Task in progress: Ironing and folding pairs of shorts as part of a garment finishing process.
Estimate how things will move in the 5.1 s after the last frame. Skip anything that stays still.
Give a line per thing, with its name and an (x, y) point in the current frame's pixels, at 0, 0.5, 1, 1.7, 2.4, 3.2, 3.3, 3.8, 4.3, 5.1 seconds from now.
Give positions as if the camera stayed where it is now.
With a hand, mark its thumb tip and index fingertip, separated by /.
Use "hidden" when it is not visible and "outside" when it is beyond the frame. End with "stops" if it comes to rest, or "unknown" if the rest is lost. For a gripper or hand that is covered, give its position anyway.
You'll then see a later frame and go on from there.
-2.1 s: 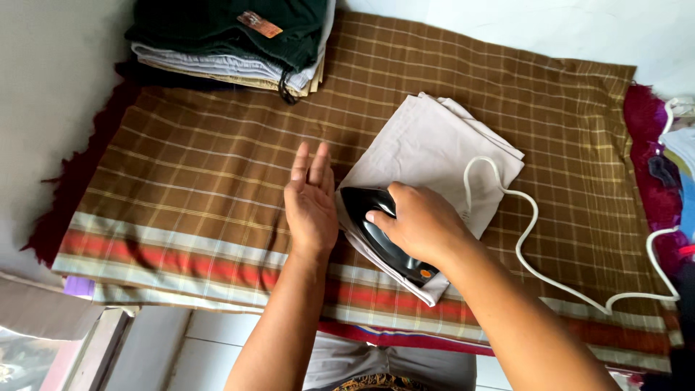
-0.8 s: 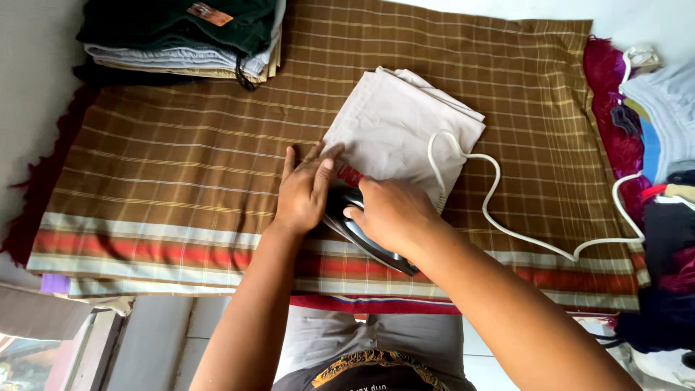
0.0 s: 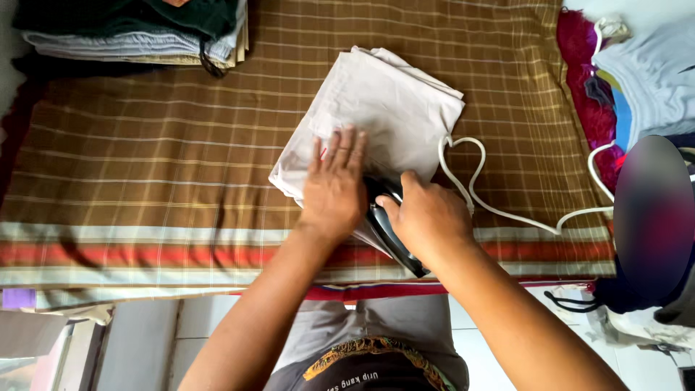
black electric iron: (391, 225) (421, 181) (431, 136) (413, 110) (409, 120) (349, 93) (350, 94) (372, 86) (458, 96) (482, 65)
left hand: (360, 184)/(363, 134) (392, 201)/(362, 149) (406, 220)/(362, 148) (405, 218)/(363, 147) (401, 217)/(362, 144) (399, 219)/(361, 146) (399, 219)/(361, 146) (399, 217)/(361, 145) (388, 202)/(356, 141) (279, 134)/(275, 140)
right hand: (383, 201)/(407, 193) (419, 161)/(447, 155) (429, 115)/(460, 109) (416, 118)/(430, 108) (407, 128)/(421, 124) (337, 89)/(362, 80) (338, 90)/(362, 82) (358, 74)/(385, 73) (446, 77)/(473, 81) (387, 67)/(389, 61)

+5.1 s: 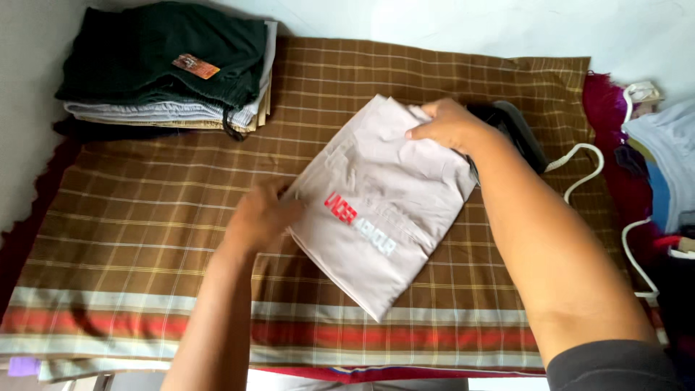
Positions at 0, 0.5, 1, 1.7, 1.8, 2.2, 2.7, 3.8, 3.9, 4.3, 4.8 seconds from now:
black electric iron: (508, 136) (508, 136) (508, 136) (497, 154) (494, 146) (427, 189) (440, 183) (445, 161) (441, 170) (436, 177) (398, 168)
light beige shorts: (380, 201) (391, 85) (363, 179) (359, 183) stops
left hand: (295, 208)/(291, 214) (271, 127)/(295, 90) (278, 226)/(296, 215) (421, 242)/(398, 180) (423, 238)/(399, 179) (417, 246)/(377, 171) (420, 249)/(383, 179) (415, 241)/(410, 179) (411, 238)/(406, 177) (383, 202)/(386, 164) (376, 201)/(350, 164)
right hand: (407, 136)/(410, 128) (490, 101)/(489, 85) (450, 212)/(445, 217) (501, 132)/(511, 117) (497, 122)/(506, 99) (422, 152)/(423, 133) (436, 159)/(453, 140) (443, 121)/(449, 143) (445, 125)/(461, 130) (442, 143)/(458, 140) (387, 132)/(410, 124)

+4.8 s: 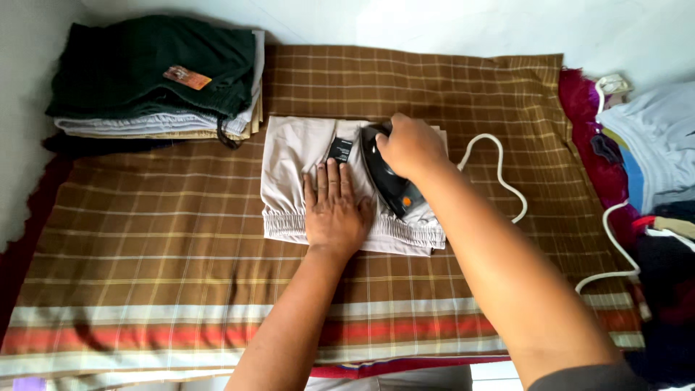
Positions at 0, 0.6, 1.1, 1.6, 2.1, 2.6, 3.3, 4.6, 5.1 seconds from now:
black electric iron: (389, 168) (378, 172) (384, 168) (380, 171) (360, 168) (345, 159) (299, 137) (279, 195) (269, 251)
left hand: (369, 201)/(342, 167) (362, 203)/(340, 164) (336, 213)/(309, 174) (345, 175)/(319, 160) (318, 209)/(325, 184) (323, 221)/(294, 166) (321, 227)/(292, 164) (268, 231)/(245, 218) (216, 225)/(199, 208)
right hand: (376, 134)/(397, 125) (373, 132)/(389, 130) (378, 129)/(399, 124) (371, 136)/(386, 129) (357, 142)/(365, 125) (331, 149)/(325, 130) (277, 112)/(292, 91) (266, 159)/(287, 171) (255, 224)/(260, 207)

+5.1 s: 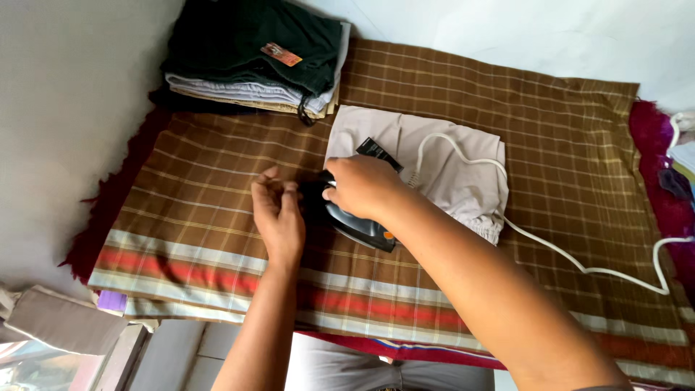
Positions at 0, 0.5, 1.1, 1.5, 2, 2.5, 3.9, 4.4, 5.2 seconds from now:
black electric iron: (350, 214) (414, 248) (457, 208) (507, 228) (574, 177) (586, 194) (559, 198) stops
light beige shorts: (418, 176) (418, 176) (418, 176) (418, 176) (425, 175) (424, 177) (333, 176) (242, 20) (231, 11)
left hand: (290, 189)/(278, 171) (374, 187)/(383, 169) (406, 216)/(388, 177) (408, 217)/(389, 179) (363, 202)/(328, 153) (355, 185)/(341, 187) (235, 147)/(245, 148) outside/(156, 7) (149, 8)/(160, 20)
right hand: (331, 192)/(333, 179) (400, 237)/(405, 218) (457, 185)/(466, 174) (516, 203)/(527, 192) (593, 157)/(615, 171) (599, 215)/(598, 219) (403, 193)/(404, 183) (324, 20)/(330, 14) (305, 44)/(308, 30)

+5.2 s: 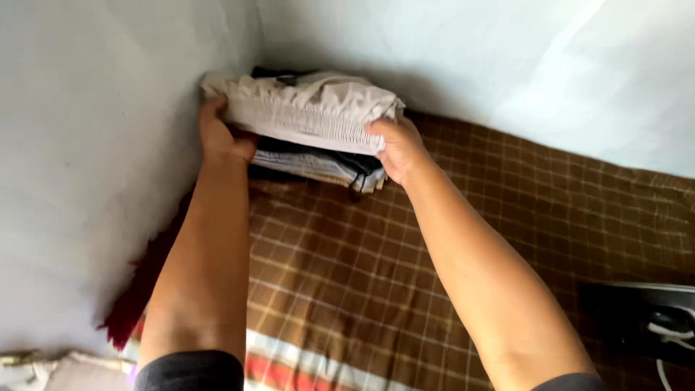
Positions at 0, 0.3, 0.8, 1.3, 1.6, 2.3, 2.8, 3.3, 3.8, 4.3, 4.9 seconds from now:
light beige shorts: (304, 111) (309, 117) (310, 110) (319, 120) (328, 113) (316, 111) (326, 110) stops
left hand: (223, 92)/(229, 95) (235, 96)/(222, 113) (227, 105)/(225, 96) (273, 100)/(246, 83) (275, 97)/(249, 75) (283, 87)/(288, 64) (337, 87)/(304, 52) (339, 82)/(306, 62) (323, 87)/(297, 49) (310, 139)/(273, 116) (489, 275)/(474, 223)
right hand: (365, 129)/(369, 113) (388, 86)/(371, 117) (375, 106)/(389, 96) (369, 124)/(381, 115) (378, 118)/(386, 113) (356, 106)/(341, 77) (348, 93)/(382, 77) (351, 109)/(375, 87) (327, 119)/(360, 91) (377, 177)/(395, 151) (505, 289)/(534, 260)

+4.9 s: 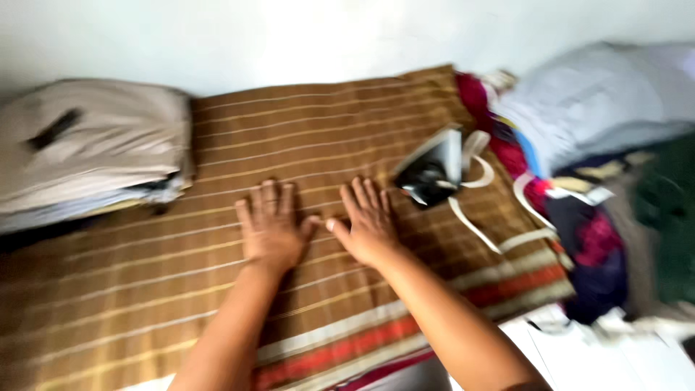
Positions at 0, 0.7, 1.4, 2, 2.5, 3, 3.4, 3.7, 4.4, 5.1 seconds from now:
olive green shorts: (668, 217) (668, 217) outside (627, 228) (617, 230) (590, 239) (409, 266) (369, 272) (313, 285) (306, 195)
left hand: (317, 218)/(289, 183) (403, 247)/(374, 209) (402, 244)/(375, 207) (409, 252)/(396, 224) (476, 253)/(460, 219) (418, 226)/(418, 222) (268, 199)/(277, 196) (288, 269)/(255, 264) (193, 294)/(186, 298) (134, 204)/(116, 193)
right hand: (328, 222)/(344, 188) (467, 223)/(469, 213) (649, 179)/(646, 163) (473, 208)/(466, 197) (460, 209)/(457, 198) (427, 223)/(438, 202) (376, 254)/(374, 227) (437, 240)/(457, 220) (390, 253)/(397, 212) (408, 136)/(426, 101)

